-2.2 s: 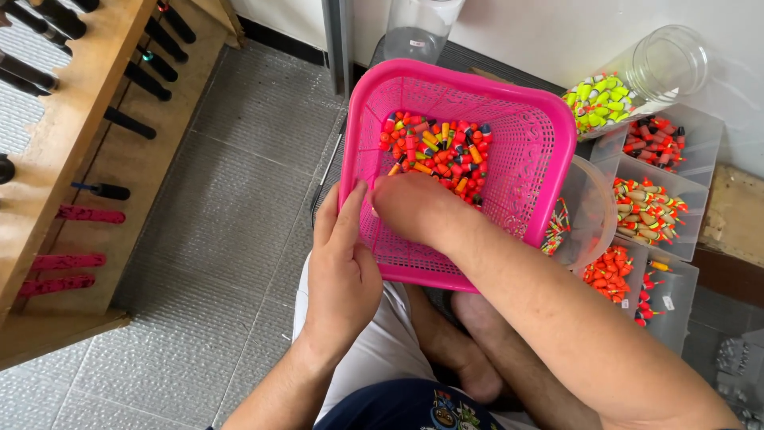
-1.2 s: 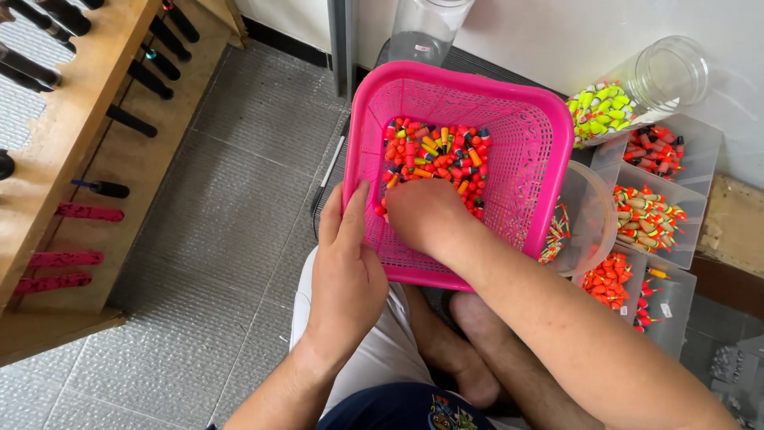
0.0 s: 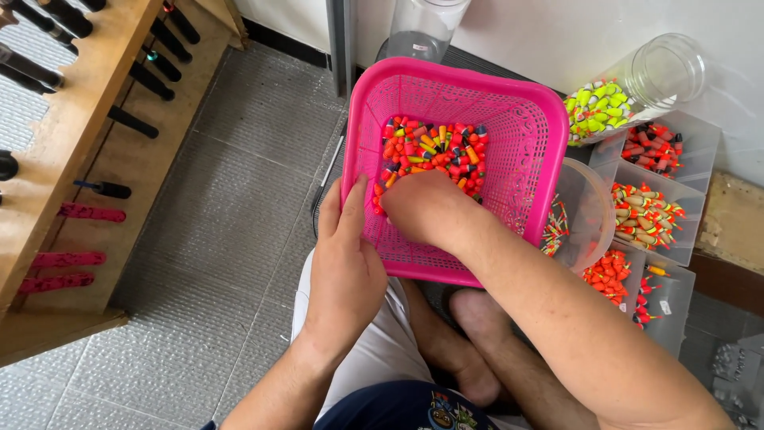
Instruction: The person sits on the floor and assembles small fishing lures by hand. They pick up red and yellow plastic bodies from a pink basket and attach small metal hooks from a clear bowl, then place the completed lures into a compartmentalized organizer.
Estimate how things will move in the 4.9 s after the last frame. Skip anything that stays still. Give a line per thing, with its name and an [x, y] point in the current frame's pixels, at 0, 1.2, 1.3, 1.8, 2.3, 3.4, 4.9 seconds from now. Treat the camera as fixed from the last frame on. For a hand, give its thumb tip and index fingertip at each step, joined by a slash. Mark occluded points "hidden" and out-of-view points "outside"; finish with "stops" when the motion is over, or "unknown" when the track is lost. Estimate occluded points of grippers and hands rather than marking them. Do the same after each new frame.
pink plastic basket: [451, 171] [444, 156] stops
neon yellow float body: hidden [532, 256] [548, 289] [573, 287] [566, 289] [539, 276] [560, 287]
neon yellow float body: hidden hidden hidden hidden hidden [599, 271] [589, 288]
orange-tipped float body: hidden [587, 273] [590, 295] hidden hidden [551, 273] [573, 281]
left hand: [354, 245]/[364, 179] [500, 267]/[505, 227] [553, 304]/[566, 263] [572, 293]/[576, 280] [565, 295]/[573, 284] [554, 285]/[556, 281] [575, 292]/[581, 276]
right hand: [387, 215]/[392, 209] [547, 268]/[537, 261] [552, 291]/[547, 293] [608, 286]/[574, 267] [594, 292]/[593, 289] [609, 283]/[594, 261] [600, 299]/[599, 277]

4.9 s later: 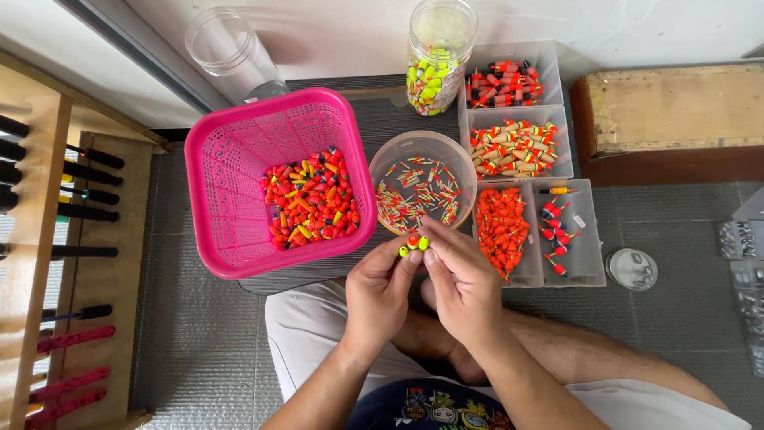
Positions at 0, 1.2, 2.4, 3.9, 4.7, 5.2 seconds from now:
neon yellow float body: [403, 252] [402, 280] [401, 253] [412, 246] [407, 237] [398, 236]
neon yellow float body: [423, 244] [419, 271] [415, 242] [422, 232] [425, 226] [464, 186]
orange-tipped float body: [413, 242] [411, 276] [409, 248] [418, 241] [416, 229] [406, 227]
thin striped float stem: hidden hidden hidden [427, 228] [426, 217] [471, 169]
left hand: [417, 251]/[420, 235] [416, 275]/[423, 264] [416, 247]/[422, 232] [418, 241]/[422, 230] [426, 237]/[428, 227] [415, 235]/[422, 226]
right hand: [430, 250]/[419, 232] [433, 261]/[424, 250] [394, 175]/[408, 182] [431, 223]/[426, 229] [433, 221]/[428, 200] [473, 184]/[458, 160]

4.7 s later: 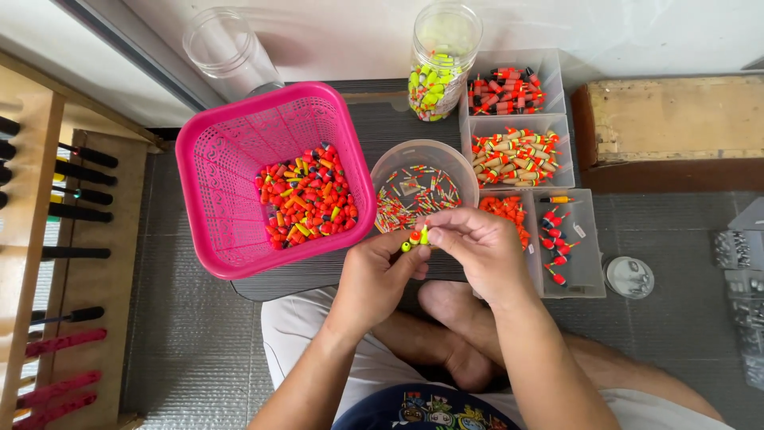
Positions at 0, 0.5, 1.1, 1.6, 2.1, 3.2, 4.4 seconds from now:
neon yellow float body: [406, 247] [397, 246] [396, 257] [396, 261] [391, 257] [403, 257] [409, 250]
neon yellow float body: [424, 236] [464, 197] [470, 22] hidden hidden hidden hidden
orange-tipped float body: [414, 239] [404, 237] [403, 248] [404, 252] [398, 249] [409, 248] hidden
thin striped float stem: [425, 227] [471, 180] [462, 12] hidden hidden hidden hidden
left hand: [425, 248]/[427, 237] [414, 245]/[421, 236] [416, 256]/[420, 248] [410, 260]/[414, 241] [407, 252]/[410, 240] [417, 253]/[418, 239] [418, 253]/[422, 239]
right hand: [432, 232]/[427, 210] [473, 194]/[458, 170] [477, 34]/outside [427, 166]/[412, 167] [419, 182]/[426, 182] [420, 236]/[416, 232] [422, 243]/[419, 243]

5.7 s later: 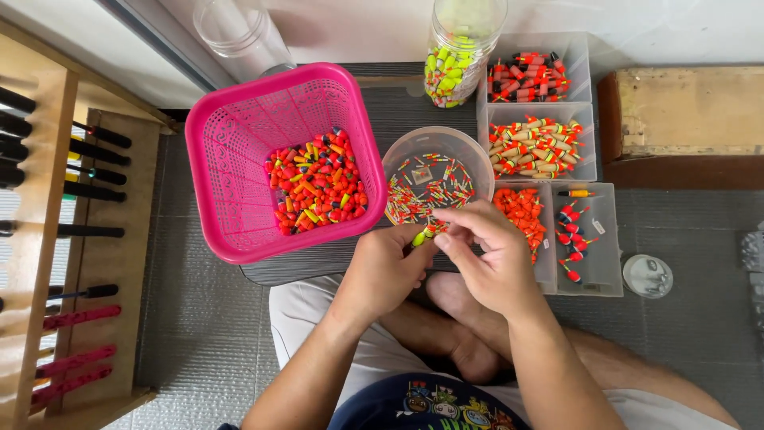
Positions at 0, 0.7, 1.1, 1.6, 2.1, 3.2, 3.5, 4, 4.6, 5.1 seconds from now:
neon yellow float body: [420, 238] [474, 183] [535, 58] hidden hidden hidden hidden hidden hidden hidden
orange-tipped float body: hidden [415, 246] [417, 258] [419, 255] [410, 246] [419, 234] [424, 237] [429, 247] [432, 255] [412, 251]
thin striped float stem: [431, 228] [488, 172] hidden hidden hidden hidden hidden hidden hidden hidden
left hand: [434, 245]/[437, 245] [422, 257]/[429, 254] [430, 264]/[435, 264] [419, 256]/[423, 249] [418, 251]/[418, 242] [423, 241]/[423, 232] [425, 244]/[425, 235] [420, 253]/[421, 247] [428, 264]/[428, 255] [413, 259]/[416, 249]
right hand: [442, 232]/[436, 211] [527, 166]/[464, 157] [517, 59]/[513, 36] [429, 137]/[422, 133] [419, 167]/[423, 178] [439, 232]/[435, 223] [440, 234]/[441, 235] [447, 241]/[457, 250] [455, 207]/[454, 210] [427, 187]/[429, 190]

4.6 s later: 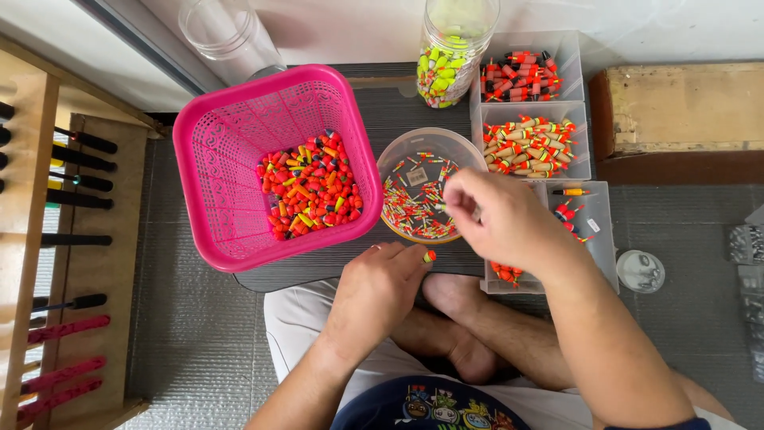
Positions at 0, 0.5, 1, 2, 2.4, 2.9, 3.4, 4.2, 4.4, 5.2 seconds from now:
orange-tipped float body: [429, 257] [409, 253] [403, 255] [403, 256] [401, 245] [419, 238] [421, 245] [400, 253] [397, 252] [393, 257]
thin striped float stem: hidden hidden hidden hidden [405, 182] [425, 228] [428, 238] hidden hidden hidden
left hand: [424, 266]/[425, 256] [410, 261]/[412, 251] [406, 260]/[407, 251] [410, 262]/[407, 254] [409, 252]/[407, 244] [425, 246]/[425, 235] [430, 255]/[427, 245] [408, 258]/[404, 250] [404, 259]/[403, 251] [402, 264]/[398, 255]
right hand: [451, 208]/[450, 211] [421, 187]/[424, 190] [412, 191]/[422, 193] [386, 215]/[399, 200] [420, 187]/[412, 186] [433, 221]/[424, 221] [433, 232]/[427, 236] [437, 194]/[435, 193] [450, 221]/[442, 211] [419, 203]/[425, 201]

